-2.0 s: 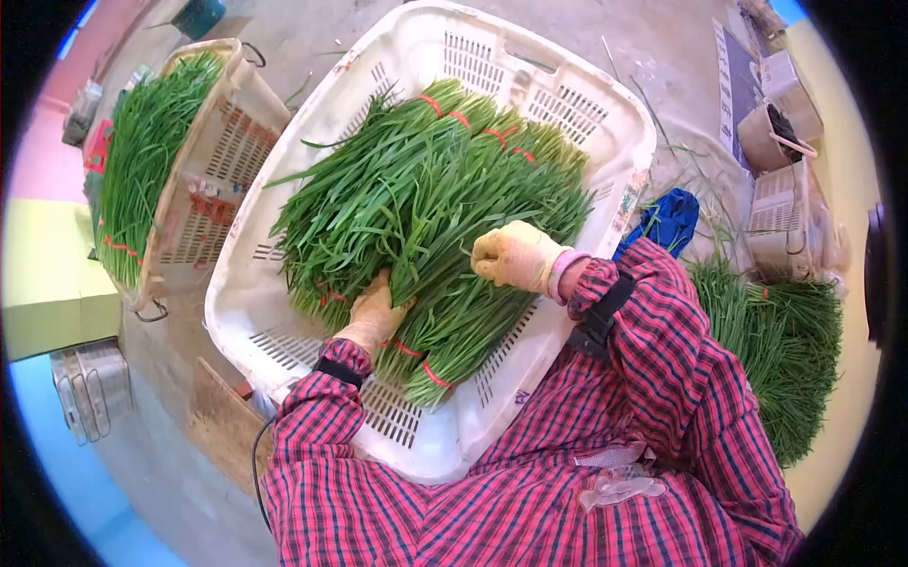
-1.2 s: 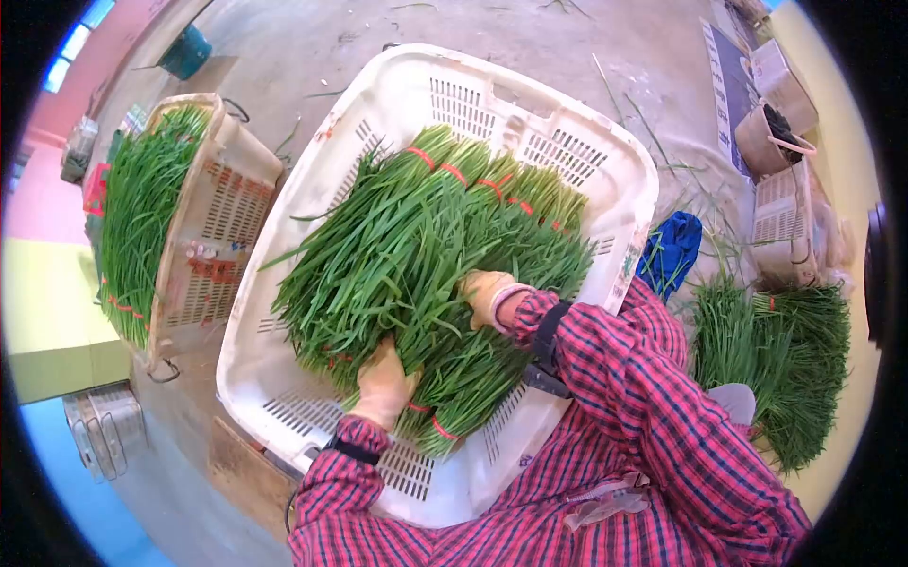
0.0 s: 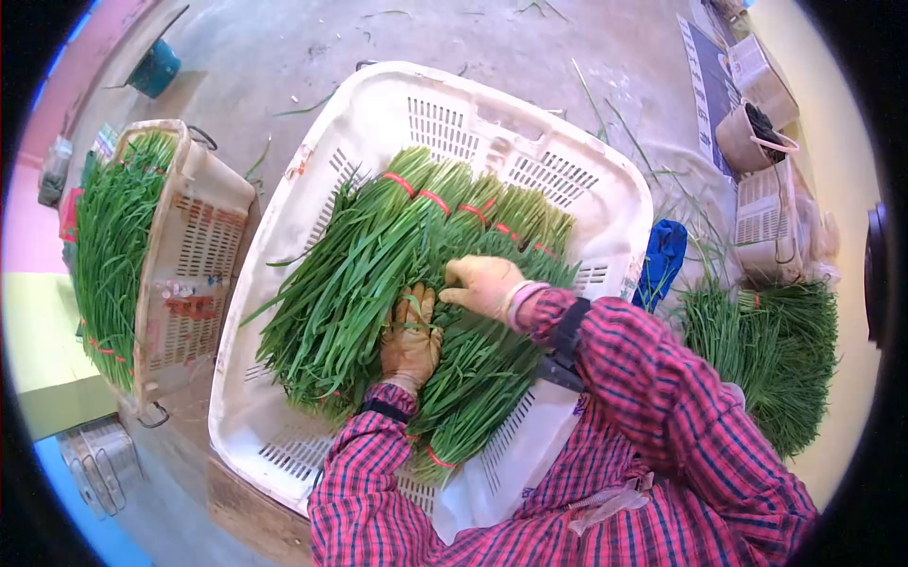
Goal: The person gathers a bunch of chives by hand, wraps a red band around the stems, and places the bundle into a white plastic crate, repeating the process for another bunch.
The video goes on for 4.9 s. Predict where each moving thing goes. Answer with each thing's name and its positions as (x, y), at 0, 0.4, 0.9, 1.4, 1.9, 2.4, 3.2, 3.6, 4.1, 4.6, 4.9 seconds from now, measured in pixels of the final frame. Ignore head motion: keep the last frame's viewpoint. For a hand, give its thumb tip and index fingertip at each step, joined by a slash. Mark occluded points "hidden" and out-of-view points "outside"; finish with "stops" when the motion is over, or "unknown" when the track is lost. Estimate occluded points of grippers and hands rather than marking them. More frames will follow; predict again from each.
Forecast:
bundle of green chives with a red band: (701, 320) (701, 320) (701, 320) (701, 320) (701, 320) (701, 320) (701, 320) (686, 354) (717, 349) (723, 351) (719, 358)
left hand: (436, 330)/(426, 289) (437, 331)/(424, 294) (438, 325)/(432, 287) (418, 340)/(420, 312) (355, 293)/(326, 271) (358, 292)/(329, 269) (485, 311)/(478, 287) (519, 303)/(506, 278) (683, 353)/(665, 315) (756, 397)/(751, 388) (738, 413)/(741, 391)
right hand: (444, 293)/(455, 279) (401, 293)/(392, 256) (363, 333)/(341, 302) (438, 340)/(411, 301) (436, 343)/(411, 305) (551, 279)/(547, 223) (694, 395)/(706, 392) (692, 405)/(715, 402) (726, 379)/(713, 386) (729, 475)/(722, 442) (748, 419)/(757, 396)

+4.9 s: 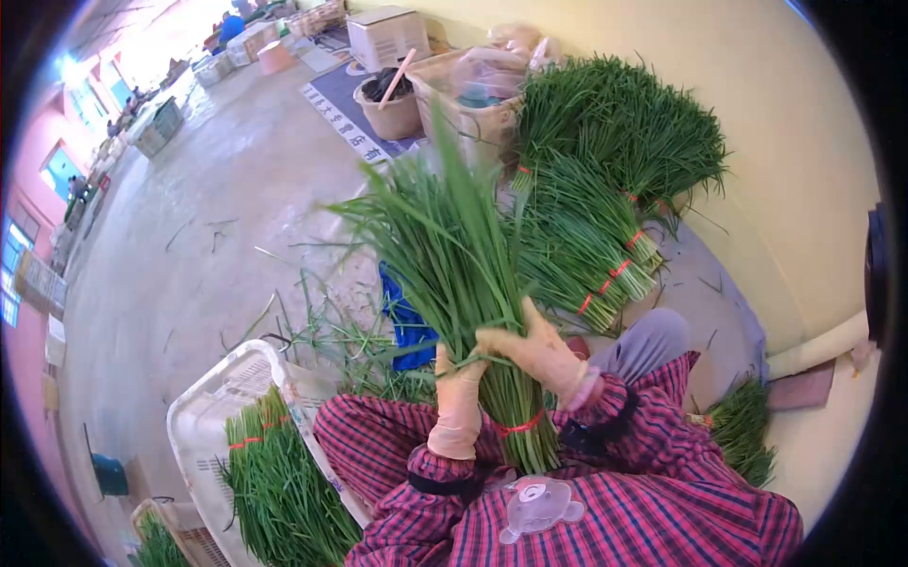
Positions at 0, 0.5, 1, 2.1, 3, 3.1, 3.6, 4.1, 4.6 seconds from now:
bundle of green chives with a red band: (471, 305) (463, 310) (464, 309) (455, 317) (449, 318) (445, 318) (378, 381) (381, 416) (394, 401)
left hand: (479, 347)/(467, 326) (472, 346)/(462, 329) (470, 350)/(459, 333) (459, 349)/(459, 331) (490, 359)/(476, 334) (478, 353)/(472, 326) (401, 418)/(400, 394) (385, 475)/(358, 450) (420, 455)/(409, 416)
right hand: (485, 343)/(495, 299) (479, 318)/(493, 279) (491, 306)/(490, 288) (491, 322)/(495, 292) (539, 320)/(536, 281) (535, 317)/(525, 284) (467, 425)/(438, 403) (432, 440)/(416, 422) (474, 447)/(471, 449)

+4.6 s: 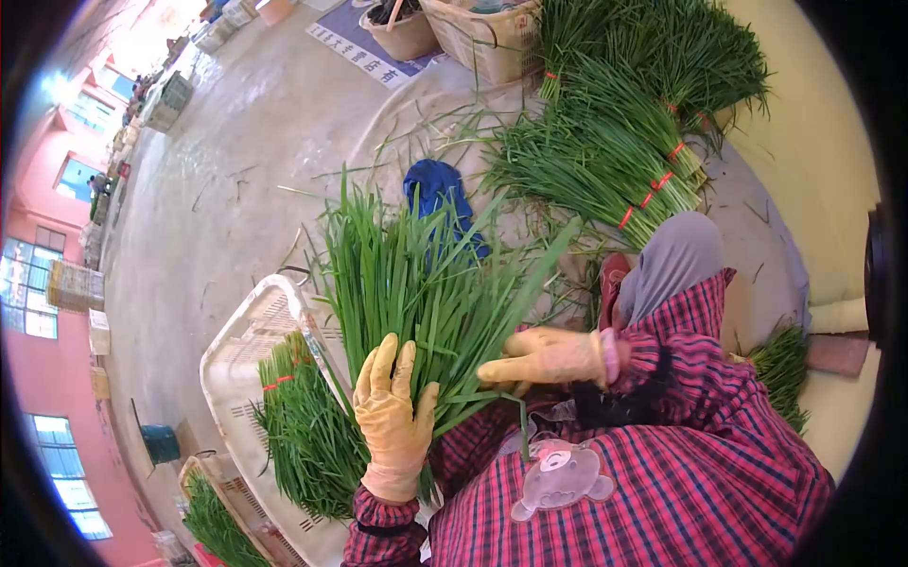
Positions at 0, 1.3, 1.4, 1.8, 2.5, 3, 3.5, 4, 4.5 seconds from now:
bundle of green chives with a red band: (411, 326) (411, 325) (412, 326) (410, 325) (411, 326) (378, 338) (384, 356) (382, 359) (387, 363)
left hand: (429, 388)/(412, 344) (436, 402)/(434, 353) (435, 402)/(433, 353) (435, 402)/(433, 353) (437, 402)/(436, 355) (380, 384)/(322, 329) (347, 373)/(336, 346) (341, 373)/(343, 355) (353, 374)/(359, 352)
right hand: (484, 381)/(487, 382) (475, 287)/(455, 275) (480, 302)/(454, 282) (475, 309)/(462, 299) (470, 274)/(472, 277) (424, 382)/(398, 356) (447, 404)/(434, 370) (437, 398)/(419, 352) (415, 331)/(401, 311)

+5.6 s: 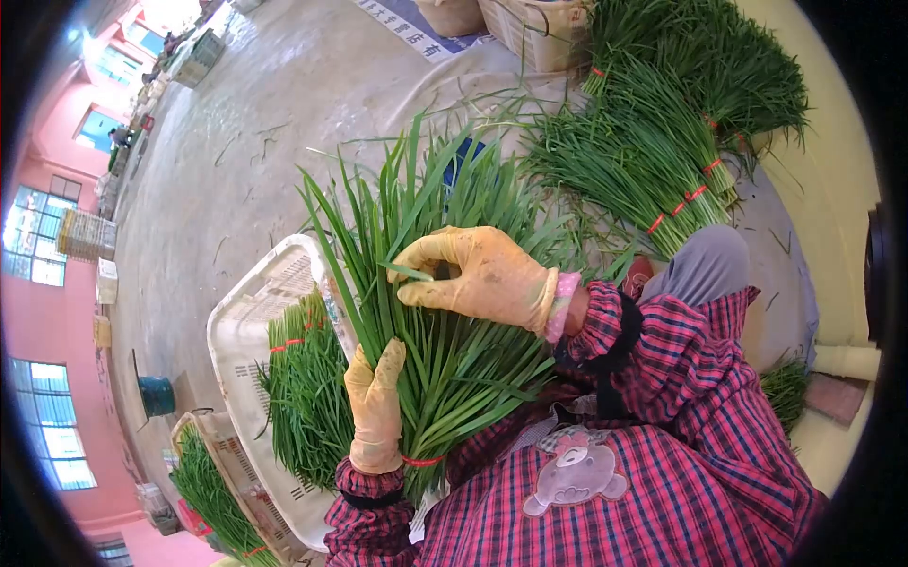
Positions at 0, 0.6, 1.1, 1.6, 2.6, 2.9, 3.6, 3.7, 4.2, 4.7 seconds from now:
bundle of green chives with a red band: (428, 333) (432, 326) (422, 329) (425, 334) (432, 339) (436, 334) (386, 326) (404, 325) (433, 314) (435, 310)
left hand: (396, 347)/(395, 324) (397, 342)/(392, 320) (390, 337)/(389, 310) (396, 340)/(390, 317) (413, 343)/(403, 315) (412, 341)/(405, 314) (327, 334)/(327, 306) (341, 337)/(344, 305) (383, 323)/(383, 295) (388, 319)/(387, 292)
right hand: (414, 291)/(403, 278) (460, 235)/(464, 233) (478, 362)/(470, 323) (492, 338)/(473, 314) (407, 306)/(420, 293) (469, 219)/(473, 221) (547, 348)/(522, 340) (515, 361)/(491, 349) (479, 337)/(483, 326) (467, 341)/(475, 323)

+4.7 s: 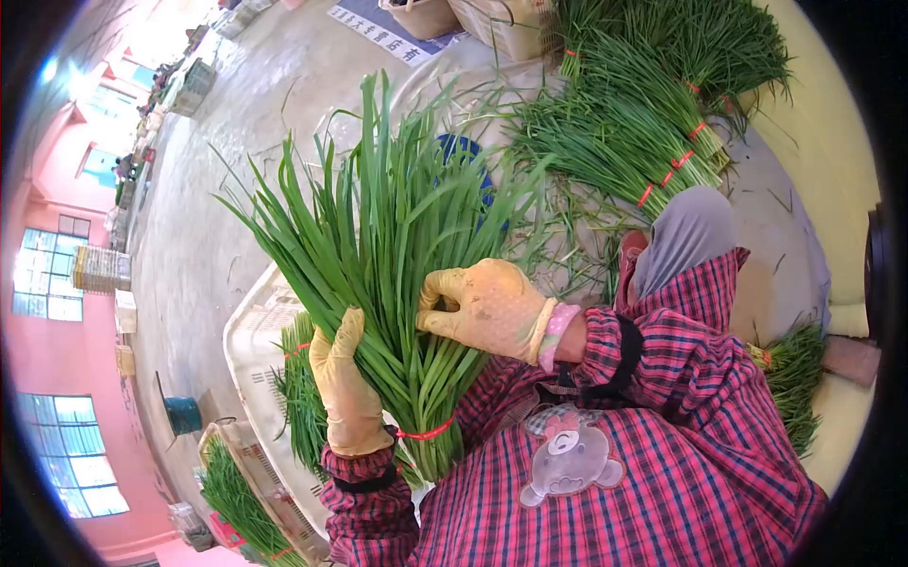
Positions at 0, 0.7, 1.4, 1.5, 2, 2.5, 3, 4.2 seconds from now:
bundle of green chives with a red band: (397, 301) (350, 284) (473, 217) (451, 232) (485, 200) (493, 198) (502, 203) (510, 183)
left hand: (353, 311)/(354, 288) (292, 297)/(298, 272) (436, 259)/(461, 241) (417, 236)/(435, 217) (455, 233)/(450, 214) (489, 251)/(474, 224) (462, 232)/(466, 221) (483, 220)/(540, 221)
right hand: (425, 327)/(438, 311) (515, 291)/(499, 296) (537, 231)/(495, 250) (519, 249)/(488, 275) (527, 190)/(523, 180) (520, 201)/(524, 160) (535, 195)/(527, 177) (562, 137)/(562, 130)

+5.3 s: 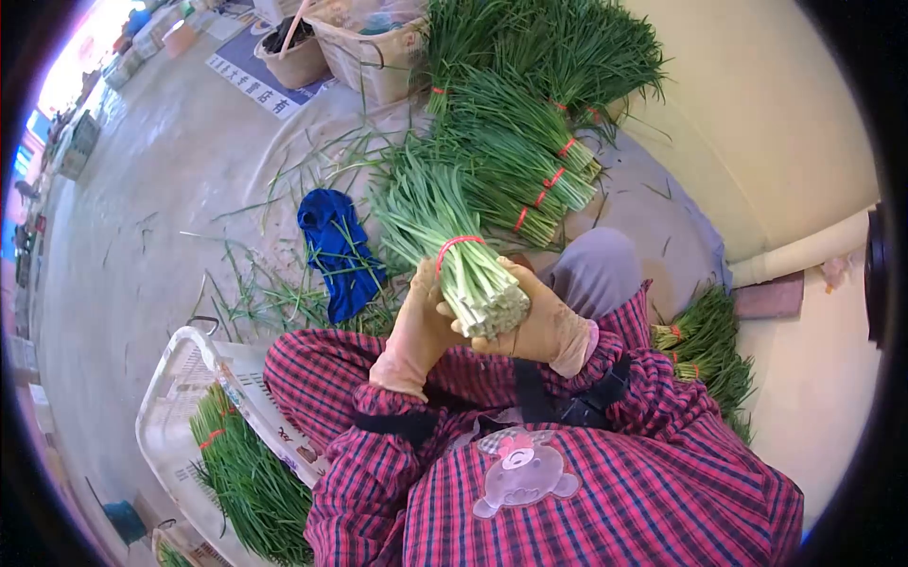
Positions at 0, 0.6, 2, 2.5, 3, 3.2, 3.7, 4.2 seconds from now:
bundle of green chives with a red band: (447, 234) (407, 248) (502, 315) (502, 327) (706, 246) (763, 292) (721, 370) (715, 368)
left hand: (418, 259)/(467, 269) (433, 269)/(436, 263) (354, 253)/(384, 240) (326, 270)/(348, 248) (292, 198)/(298, 186) (306, 213)/(304, 205) (310, 220)/(324, 208) (355, 233)/(372, 215)
right hand: (501, 258)/(459, 277) (492, 269)/(475, 279) (511, 338)/(485, 369) (549, 374)/(505, 359) (661, 293)/(632, 278) (753, 323)/(740, 319) (662, 388)/(679, 393) (569, 338)/(564, 335)

